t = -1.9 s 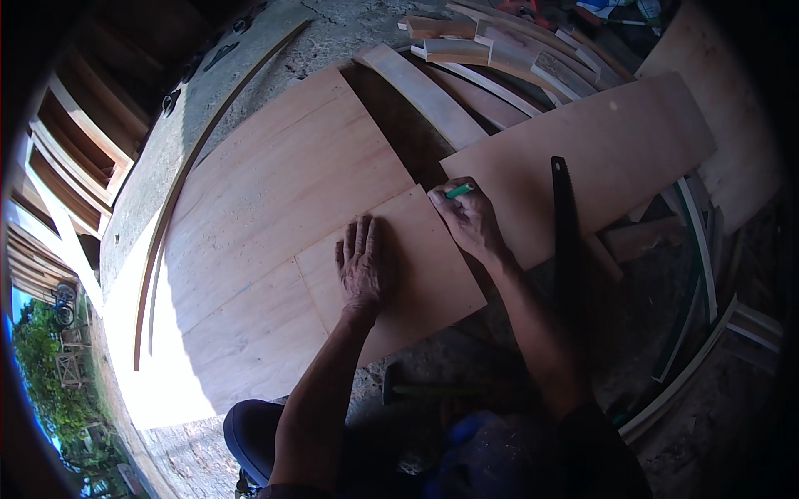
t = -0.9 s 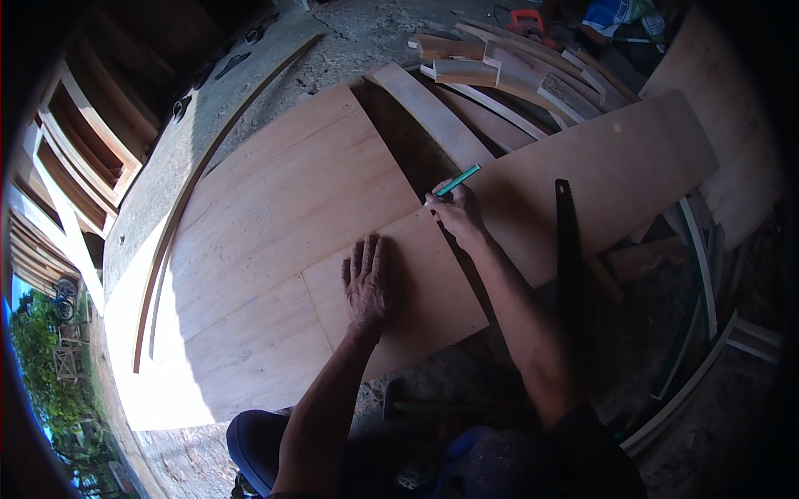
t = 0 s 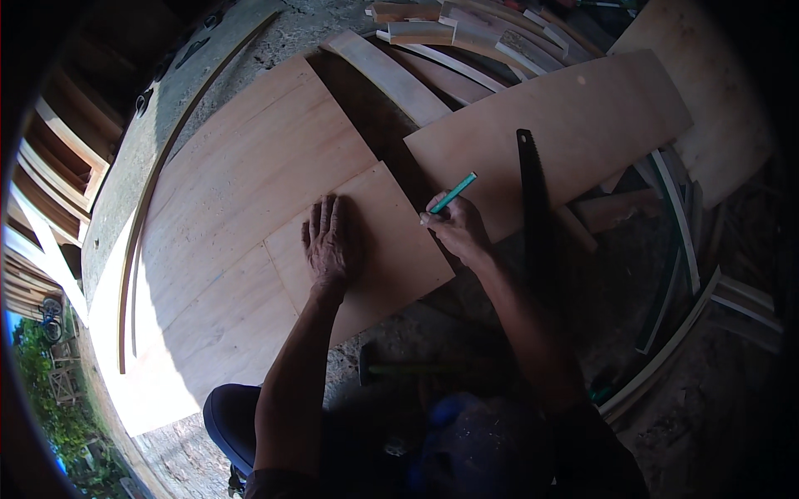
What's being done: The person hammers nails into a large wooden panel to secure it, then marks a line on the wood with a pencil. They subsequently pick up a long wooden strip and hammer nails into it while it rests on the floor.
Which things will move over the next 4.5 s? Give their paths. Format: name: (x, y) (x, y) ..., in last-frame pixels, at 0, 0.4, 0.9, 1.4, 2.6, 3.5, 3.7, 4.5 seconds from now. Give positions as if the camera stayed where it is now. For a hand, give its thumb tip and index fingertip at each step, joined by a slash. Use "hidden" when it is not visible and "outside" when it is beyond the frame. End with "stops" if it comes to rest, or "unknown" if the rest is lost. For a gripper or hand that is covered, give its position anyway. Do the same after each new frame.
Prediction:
green carpenter pencil: (452, 195) (491, 281) hidden hidden hidden hidden hidden hidden
hand saw with dark blade: (536, 218) (536, 218) (540, 239) (566, 233) (435, 230) (446, 241) (408, 194) (422, 213)
right hand: (428, 216)/(434, 209) (467, 311)/(473, 304) (530, 365)/(529, 344) (565, 357)/(572, 331) (492, 343)/(505, 310) (482, 340)/(491, 311) (467, 306)/(473, 274) (484, 332)/(489, 304)

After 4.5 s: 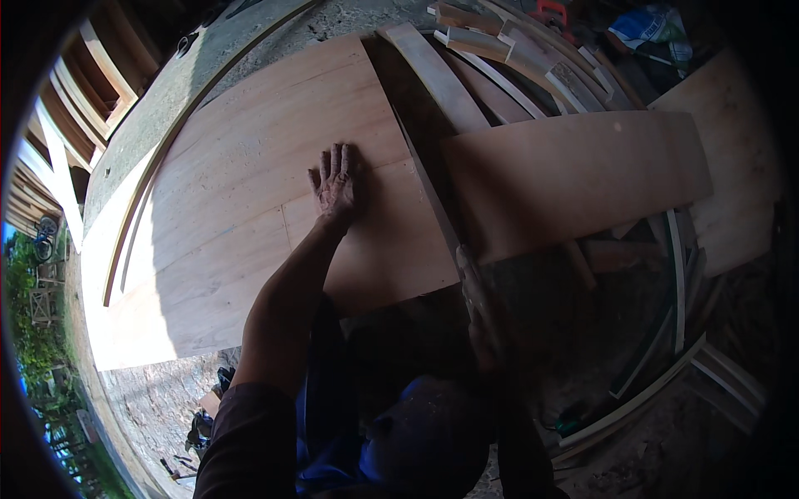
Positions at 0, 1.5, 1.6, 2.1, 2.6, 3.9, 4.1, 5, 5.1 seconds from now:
hand saw with dark blade: (439, 215) (450, 235) (461, 275) (463, 274) (451, 259) (453, 266) (453, 249) (465, 271) (464, 291)
right hand: (475, 339)/(485, 314) (482, 359)/(498, 334) (495, 390)/(510, 365) (498, 396)/(512, 375) (482, 365)/(493, 343) (488, 374)/(498, 351) (483, 351)/(492, 327) (497, 385)/(507, 362) (503, 402)/(514, 379)

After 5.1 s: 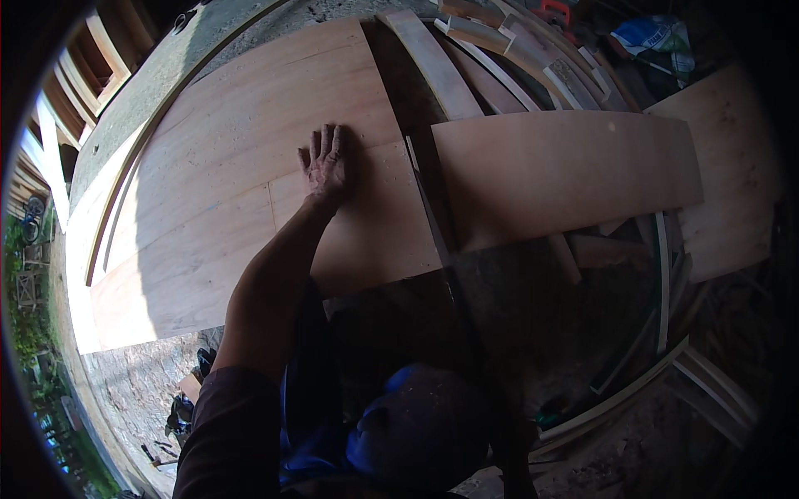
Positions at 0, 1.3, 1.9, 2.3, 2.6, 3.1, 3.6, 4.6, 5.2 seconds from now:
hand saw with dark blade: (449, 277) (440, 255) hidden hidden hidden hidden hidden hidden hidden
large plywood door panel: (243, 172) (243, 172) (243, 172) (243, 172) (243, 172) (199, 189) (202, 185) (179, 201) (187, 215)
long wooden strip: (167, 100) (167, 100) (167, 100) (167, 100) (167, 100) (186, 115) (183, 109) (305, 73) (371, 24)
left hand: (346, 154)/(336, 127) (345, 154)/(336, 127) (337, 173)/(334, 142) (186, 218)/(182, 213) (136, 266)/(124, 265) (120, 265)/(104, 252) (119, 273)/(112, 264) (308, 211)/(316, 182) (179, 328)/(191, 330)
right hand: (485, 391)/(497, 369) (477, 367)/(490, 346) (510, 374)/(534, 365) (520, 372)/(544, 361) (493, 301)/(502, 287) (486, 239)/(503, 232) (461, 233)/(481, 215) (430, 215)/(440, 173) (533, 192)/(541, 185)

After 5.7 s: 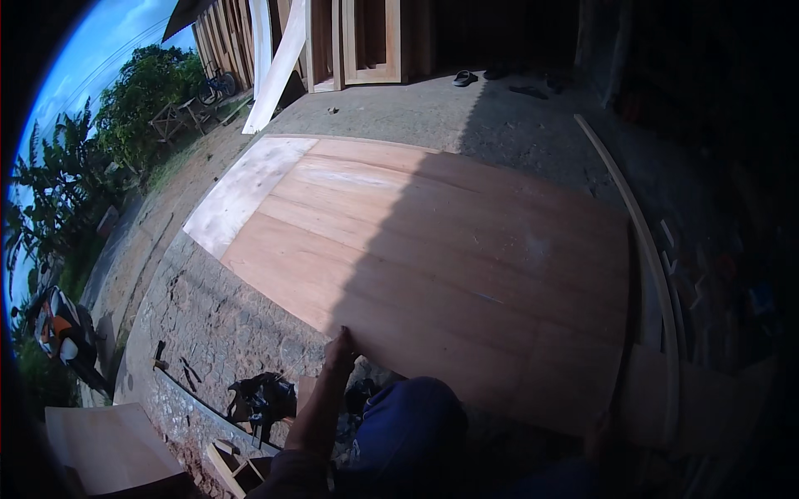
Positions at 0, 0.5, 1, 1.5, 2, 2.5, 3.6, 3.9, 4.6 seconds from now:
large plywood door panel: (424, 256) (451, 258) (553, 183) (553, 69) (426, 44) (338, 19) (443, 23) (453, 66) (469, 59)
left hand: (342, 324)/(353, 329) (298, 269)/(272, 270) (283, 121)/(256, 121) (298, 26)/(287, 37) (370, 7)/(350, 20) (391, 11)/(374, 24) (301, 36)/(321, 30) (276, 69)/(298, 59) (285, 49)/(299, 42)
right hand: (600, 415)/(606, 414) (667, 409)/(670, 387) (736, 300)/(736, 262) unknown

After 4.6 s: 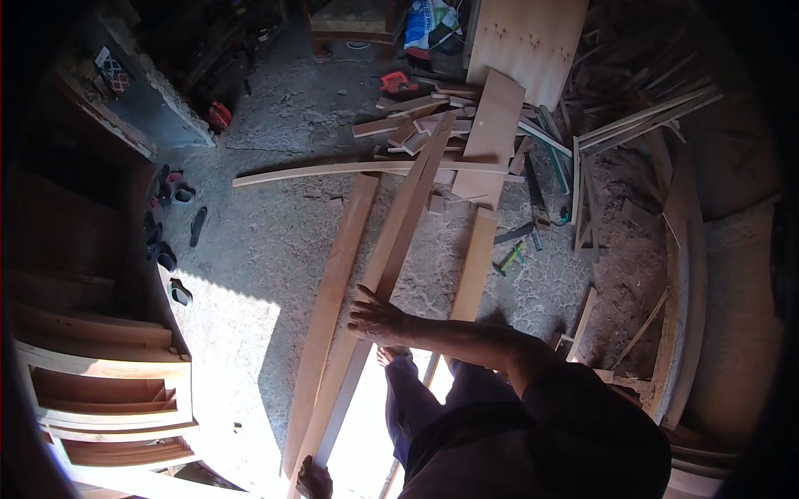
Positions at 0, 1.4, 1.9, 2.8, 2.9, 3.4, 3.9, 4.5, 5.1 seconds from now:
large plywood door panel: (371, 306) (389, 274) (398, 232) (376, 236) (377, 234) (380, 233) (375, 231) (376, 232) (349, 238)
small black plastic bag: (501, 338) (501, 338) (501, 338) (498, 349) (499, 345) (501, 348) (499, 352) (497, 346) (516, 315)
left hand: (318, 461)/(305, 453) (366, 375)/(340, 354) (398, 179)/(375, 159) (482, 291)/(480, 288) (480, 290)/(478, 287) (477, 294)/(476, 288) (478, 294)/(474, 289) (479, 290)/(475, 285) (464, 286)/(463, 279)
right hand: (361, 330)/(355, 325) (381, 315)/(358, 298) (506, 282)/(507, 280) (491, 349)/(495, 350) (495, 346)/(504, 349) (502, 349)/(503, 353) (499, 353)/(497, 358) (500, 352)/(497, 357) (511, 313)/(512, 313)

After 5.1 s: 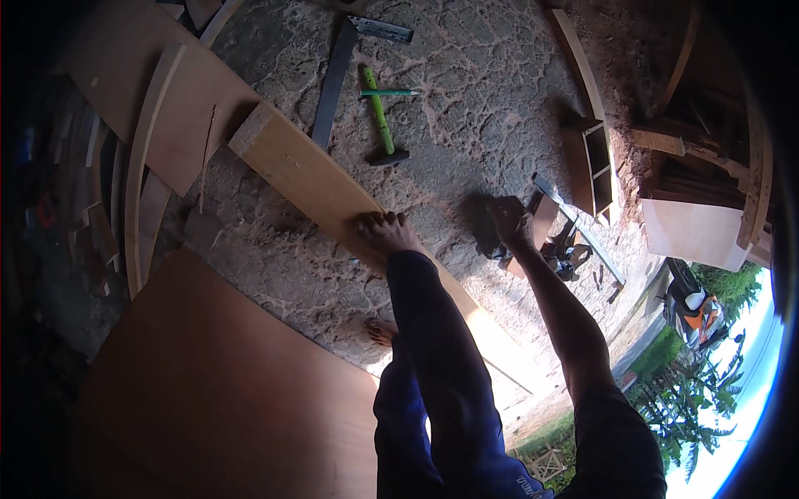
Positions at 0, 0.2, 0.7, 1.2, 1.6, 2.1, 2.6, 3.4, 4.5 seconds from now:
large plywood door panel: (231, 393) (225, 384) (221, 387) (216, 416) (217, 466) outside outside outside outside
green-handled hammer: (381, 122) (381, 122) (399, 128) (388, 129) (82, 433) hidden outside hidden hidden
small black plastic bag: (502, 225) (490, 239) (490, 239) (490, 239) hidden hidden hidden hidden hidden
left hand: (379, 223)/(368, 214) (407, 223)/(395, 215) (351, 277)/(333, 261) outside outside outside outside outside outside
right hand: (487, 208)/(489, 204) (430, 171)/(421, 155) (426, 142)/(412, 140) (413, 141)/(415, 137) (193, 393)/(187, 388) outside outside unknown

